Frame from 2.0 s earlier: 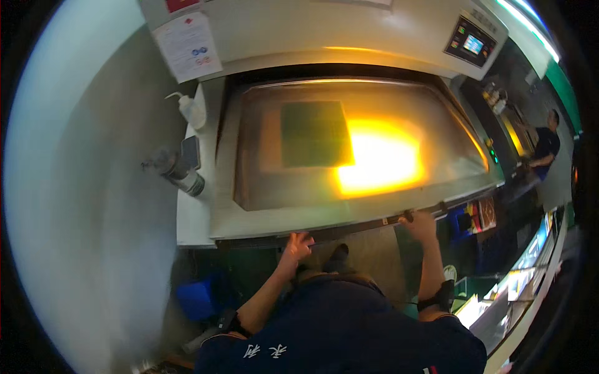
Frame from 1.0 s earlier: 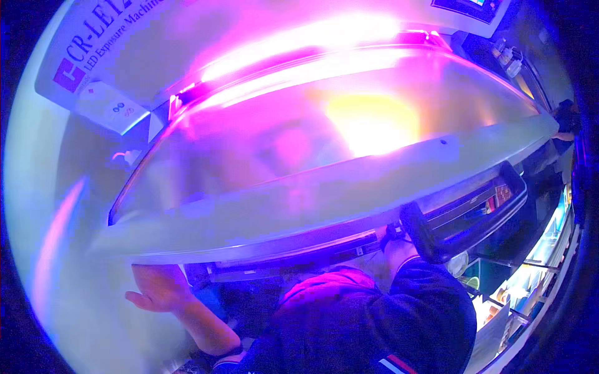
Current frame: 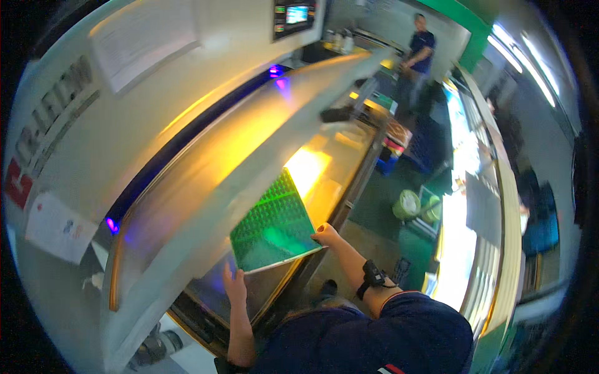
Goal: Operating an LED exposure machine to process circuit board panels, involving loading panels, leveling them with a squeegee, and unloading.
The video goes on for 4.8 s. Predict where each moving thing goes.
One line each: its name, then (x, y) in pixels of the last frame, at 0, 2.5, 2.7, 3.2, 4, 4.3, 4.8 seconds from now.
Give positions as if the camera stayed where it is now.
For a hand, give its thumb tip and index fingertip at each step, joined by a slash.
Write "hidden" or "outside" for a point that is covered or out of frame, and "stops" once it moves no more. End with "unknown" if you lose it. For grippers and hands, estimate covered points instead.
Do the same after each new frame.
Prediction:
green circuit board panel: (273, 224) (257, 242) (240, 238) (243, 234) (218, 215) stops
exposure frame with hinged clear lid: (229, 173) (229, 173) (229, 173) (273, 156) (263, 185) stops
left hand: (242, 270)/(230, 260) (276, 264)/(261, 253) (263, 256)/(249, 246) (275, 249)/(255, 242) (260, 266)/(242, 258) (260, 268)/(242, 260) (303, 234)/(263, 242)
right hand: (310, 235)/(314, 234) (274, 202)/(274, 192) (318, 166)/(328, 141) (354, 151)/(355, 137) (353, 241)/(353, 231) (353, 242)/(353, 232) (362, 236)/(361, 235)

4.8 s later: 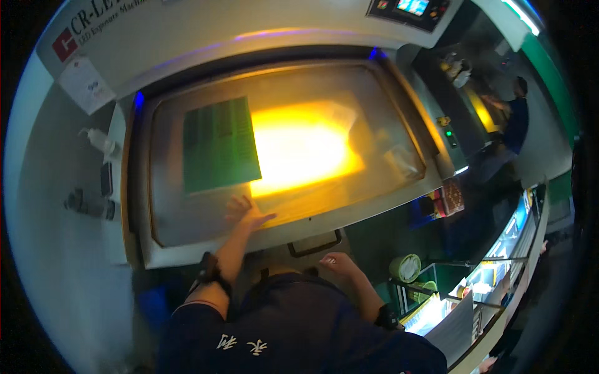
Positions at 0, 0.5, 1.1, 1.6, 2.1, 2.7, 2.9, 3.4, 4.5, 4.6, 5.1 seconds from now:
yellow squeegee: hidden hidden (338, 241) (401, 274) (322, 226) (219, 162) (214, 121) (209, 117) (239, 158) (234, 132) (239, 94)
exposure frame with hinged clear lid: (285, 150) (273, 153) stops
left hand: (274, 216)/(239, 195) (280, 221)/(240, 197) (275, 222)/(236, 197) (279, 215)/(241, 191) (273, 243)/(268, 207) (187, 177)/(196, 159) (185, 136)/(192, 123) (184, 128)/(190, 112) (207, 175)/(216, 157) (202, 145)/(213, 130) (209, 104)/(217, 90)
right hand: (322, 263)/(324, 261) (337, 222)/(340, 214) (343, 237)/(341, 230) (395, 308)/(397, 299) (371, 236)/(362, 226) (255, 160)/(244, 150) (245, 119)/(233, 111) (242, 114)/(231, 105) (276, 155)/(264, 146) (271, 128)/(258, 120) (270, 90)/(256, 83)

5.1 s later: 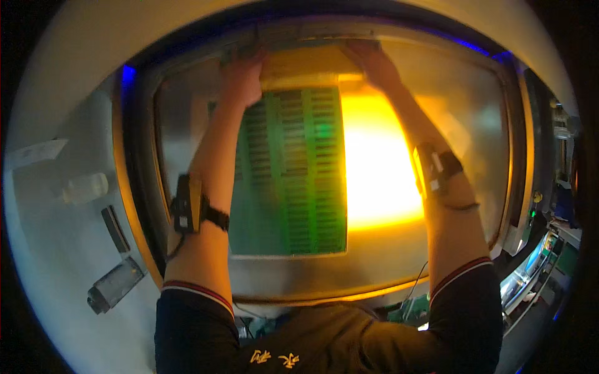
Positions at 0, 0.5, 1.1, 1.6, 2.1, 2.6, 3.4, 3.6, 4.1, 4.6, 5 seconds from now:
yellow squeegee: (307, 65) (320, 274) (372, 309) hidden hidden hidden hidden hidden hidden (379, 249) (379, 249)
left hand: (249, 80)/(264, 52) (279, 279)/(291, 254) (344, 332)/(350, 315) (349, 268)/(344, 259) (333, 322)/(317, 314) (315, 308)/(298, 300) (245, 248)/(227, 235) (250, 249)/(231, 234) (242, 215)/(224, 199) (329, 274)/(331, 263) (321, 260)/(326, 252)
right hand: (363, 66)/(340, 47) (368, 270)/(358, 256) (413, 315)/(407, 306) (469, 277)/(473, 266) (512, 212)/(528, 211) (485, 210)/(497, 199) (357, 276)/(370, 257) (355, 275)/(369, 257) (345, 277)/(358, 260) (357, 283)/(368, 266) (387, 279)/(390, 271)

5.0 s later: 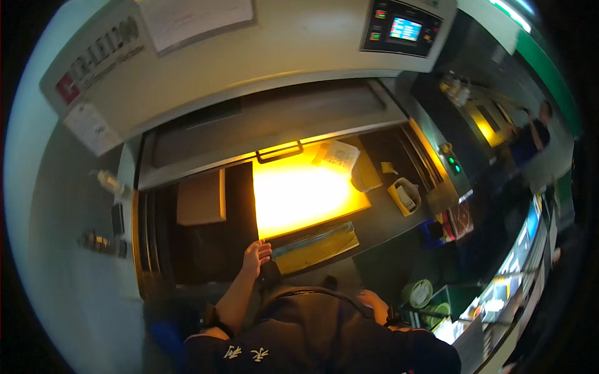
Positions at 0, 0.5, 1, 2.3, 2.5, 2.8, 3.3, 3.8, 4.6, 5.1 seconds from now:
green circuit board panel: hidden (223, 137) (223, 137) (218, 186) (231, 178) (340, 279) outside hidden hidden hidden
green circuit board panel: hidden hidden hidden hidden hidden hidden hidden hidden (205, 207) (212, 183)
exposure frame with hinged clear lid: (271, 122) (271, 122) (325, 239) hidden hidden hidden hidden hidden hidden hidden
left hand: (257, 242)/(263, 241) (267, 241)/(282, 236) (279, 278)/(297, 280) (184, 221)/(180, 213) (211, 224)/(210, 213) (277, 297)/(287, 288) outside outside (247, 238)/(249, 234) (234, 234)/(229, 216)
right hand: (350, 296)/(352, 291) (377, 273)/(376, 267) (338, 281)/(331, 276) (312, 298)/(309, 294) (306, 321)/(306, 313) outside/(313, 364) outside outside (299, 346)/(299, 343) (344, 246)/(362, 228)

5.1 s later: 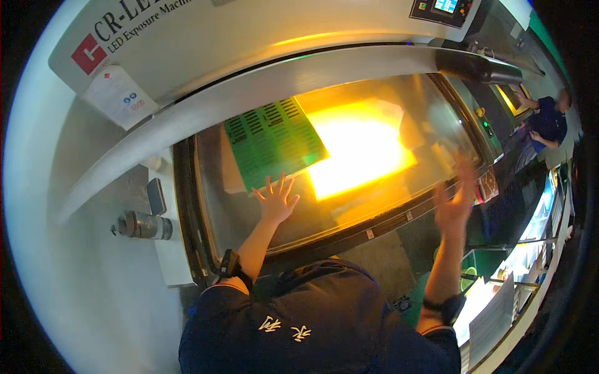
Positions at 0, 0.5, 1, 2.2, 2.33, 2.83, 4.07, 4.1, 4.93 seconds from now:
green circuit board panel: (274, 143) (277, 158) (272, 141) stops
yellow squeegee: hidden hidden hidden hidden hidden hidden (463, 230) (460, 223) (275, 154)
exposure frame with hinged clear lid: (276, 79) (308, 103) (327, 148) (328, 140) stops
left hand: (297, 197)/(290, 178) (288, 204)/(279, 185) (368, 264)/(374, 241) (347, 207)/(311, 185) (350, 211)/(313, 186) unknown
right hand: (439, 186)/(455, 166) (460, 133)/(477, 119) (411, 237)/(419, 230) (385, 270)/(385, 264) (385, 274)/(383, 267) (393, 213)/(395, 205) (460, 274)/(460, 264) (461, 265)/(461, 256) (317, 147)/(303, 138)

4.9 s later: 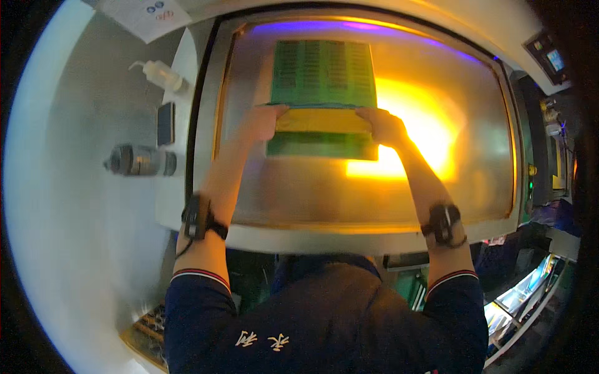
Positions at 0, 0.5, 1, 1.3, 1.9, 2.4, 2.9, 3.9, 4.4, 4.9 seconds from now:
yellow squeegee: (323, 119) (321, 40) (321, 186) (325, 206) (345, 118) (340, 38) (358, 212) hidden hidden hidden
left hand: (271, 129)/(288, 111) (279, 44)/(293, 30) (275, 170)/(280, 152) (268, 218)/(286, 192) (291, 127)/(308, 106) (297, 37)/(312, 23) (316, 217)/(322, 187) (341, 237)/(342, 226) (335, 243)/(336, 233) (388, 283)/(384, 273)
right hand: (372, 130)/(360, 112) (367, 48)/(351, 31) (369, 184)/(359, 166) (364, 215)/(357, 197) (392, 127)/(378, 111) (384, 44)/(368, 30) (402, 200)/(395, 187) (428, 287)/(429, 273) (497, 214)/(500, 208) (515, 196)/(527, 196)

